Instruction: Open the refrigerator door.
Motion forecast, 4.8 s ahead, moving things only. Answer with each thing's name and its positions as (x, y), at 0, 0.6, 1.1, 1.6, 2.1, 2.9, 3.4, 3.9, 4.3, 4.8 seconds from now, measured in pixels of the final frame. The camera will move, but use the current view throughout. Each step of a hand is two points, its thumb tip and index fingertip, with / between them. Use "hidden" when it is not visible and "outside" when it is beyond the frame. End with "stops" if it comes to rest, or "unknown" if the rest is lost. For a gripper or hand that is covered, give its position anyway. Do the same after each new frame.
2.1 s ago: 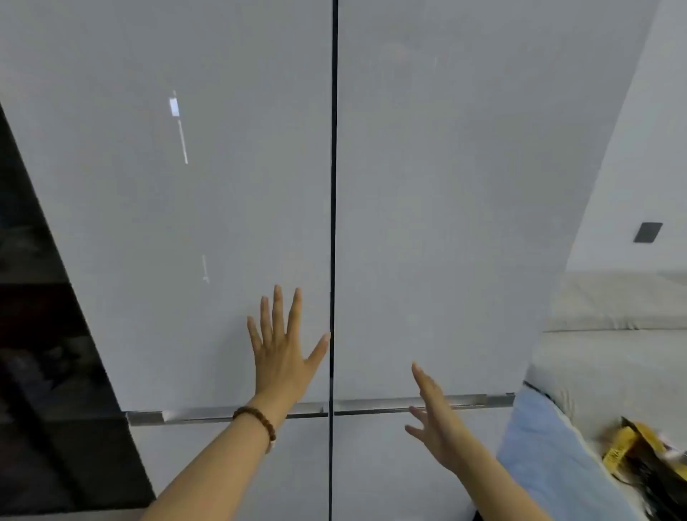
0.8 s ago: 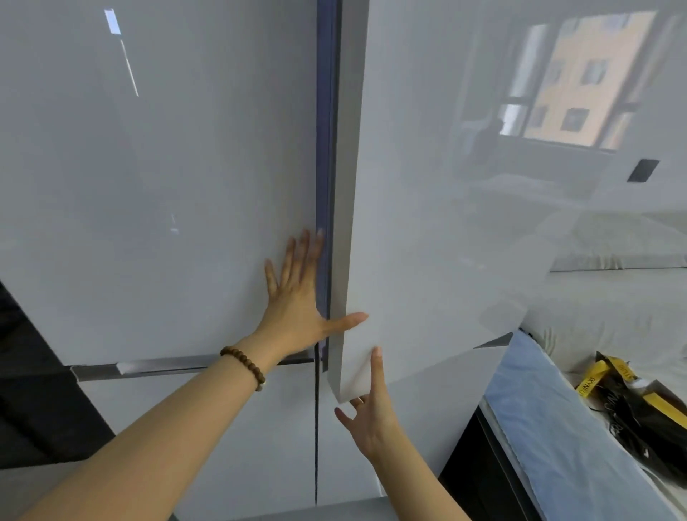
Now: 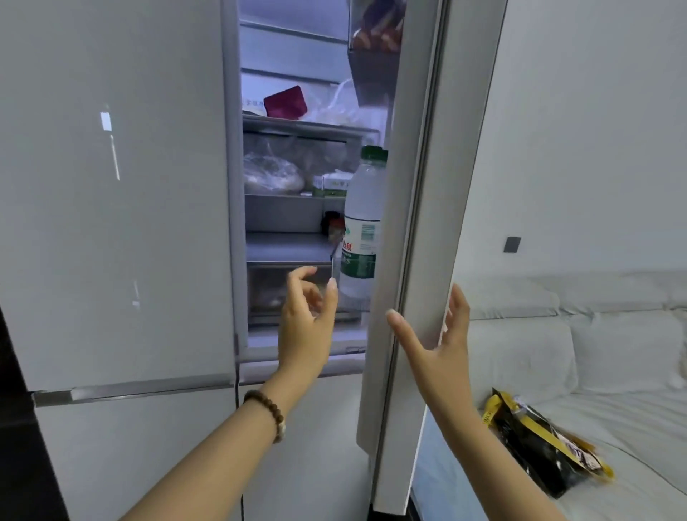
white refrigerator door: (424, 226) (494, 207) (513, 145) stops
white refrigerator door: (118, 199) (118, 199) (118, 199) (118, 199) (122, 242) (125, 257) (86, 241) outside outside outside
left hand: (332, 282)/(319, 267) (490, 294)/(470, 276) (374, 270)/(362, 241) (195, 312)/(176, 277) (205, 326)/(193, 296) (209, 339)/(187, 308) (126, 350)/(48, 311) outside outside outside
right hand: (388, 315)/(444, 274) (530, 290)/(595, 275) (460, 222)/(501, 186) (256, 330)/(258, 340) (227, 332)/(215, 370) (223, 347)/(217, 366) (175, 355)/(192, 349) outside outside outside

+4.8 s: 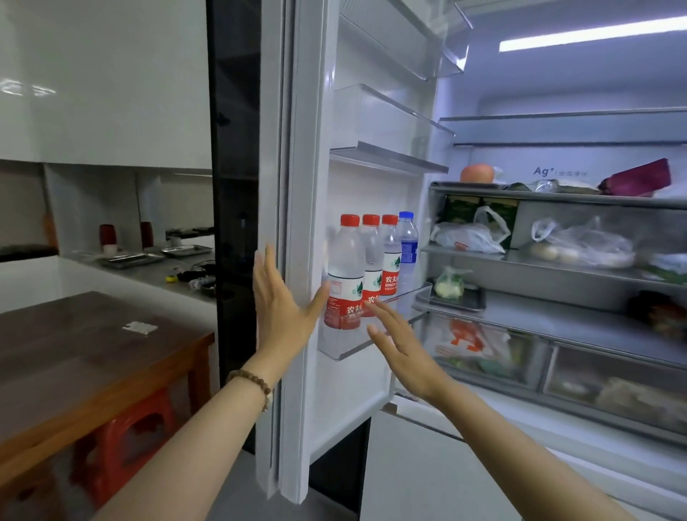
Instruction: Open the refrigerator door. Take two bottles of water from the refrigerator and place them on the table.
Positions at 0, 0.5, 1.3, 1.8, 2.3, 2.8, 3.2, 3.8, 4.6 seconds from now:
green-capped water bottle: outside outside outside outside outside outside (566, 315) outside outside
green-capped water bottle: outside outside outside outside outside outside (406, 308) outside outside
left hand: (335, 280)/(271, 240) (640, 301)/(605, 251) outside outside outside outside (520, 163)/(522, 185) outside outside
right hand: (369, 324)/(365, 297) outside outside outside outside outside (627, 167)/(574, 206) outside outside

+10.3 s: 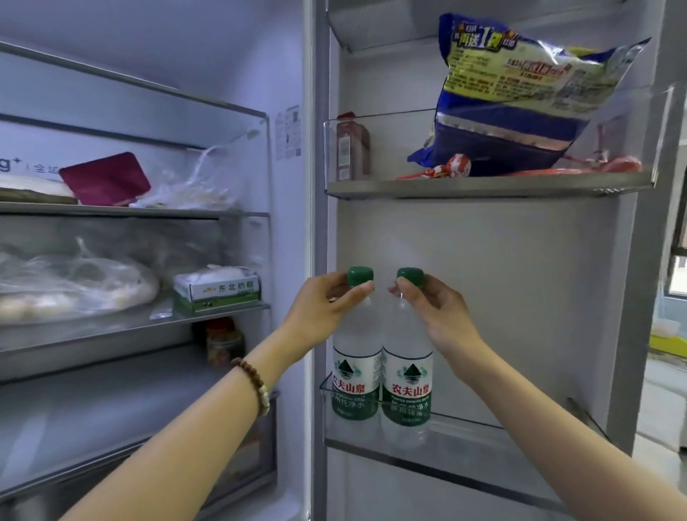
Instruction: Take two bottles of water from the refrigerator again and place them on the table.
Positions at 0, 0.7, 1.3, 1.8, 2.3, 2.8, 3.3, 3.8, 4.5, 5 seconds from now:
green-capped water bottle: (408, 357) (360, 371) hidden hidden hidden hidden hidden hidden hidden hidden
green-capped water bottle: (356, 349) (183, 457) hidden hidden hidden hidden hidden hidden hidden hidden
left hand: (371, 284)/(373, 275) (173, 190)/(199, 194) unknown
right hand: (400, 283)/(394, 278) (355, 193)/(325, 193) unknown

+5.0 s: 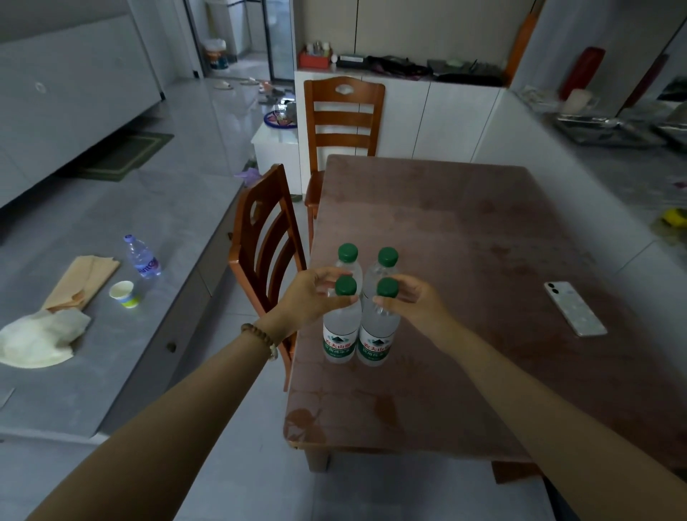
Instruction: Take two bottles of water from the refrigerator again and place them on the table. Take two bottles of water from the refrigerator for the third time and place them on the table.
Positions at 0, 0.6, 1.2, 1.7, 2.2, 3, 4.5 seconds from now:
left hand: (355, 298)/(351, 277) (432, 301)/(436, 279) unknown
right hand: (374, 302)/(377, 284) (497, 368)/(524, 332) unknown

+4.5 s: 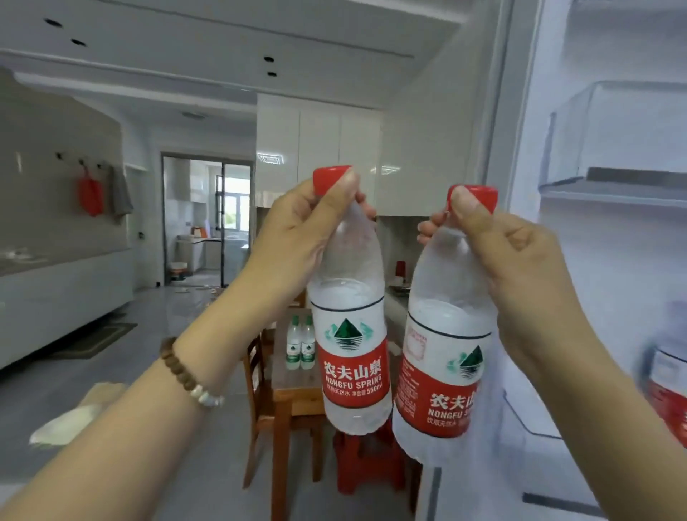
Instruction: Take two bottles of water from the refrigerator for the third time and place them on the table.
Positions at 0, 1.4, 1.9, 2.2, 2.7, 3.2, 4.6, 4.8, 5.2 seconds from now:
red-capped water bottle: (349, 304) (309, 304) (322, 311) (321, 318) (321, 323) stops
red-capped water bottle: (445, 328) (331, 307) (335, 307) (335, 318) (334, 327) stops
left hand: (357, 180)/(373, 201) (315, 280)/(315, 277) (326, 295)/(326, 292) (325, 304)/(325, 302) (326, 313)/(325, 310) (325, 317)/(325, 312) (323, 320)/(323, 316) (323, 320)/(323, 316) (328, 317)/(328, 312)
right hand: (459, 196)/(431, 223) (326, 285)/(329, 282) (333, 294)/(335, 293) (331, 306)/(333, 305) (330, 315)/(332, 315) (329, 315)/(331, 316) (328, 319)/(330, 316) (329, 319)/(330, 316) (335, 323)/(339, 320)

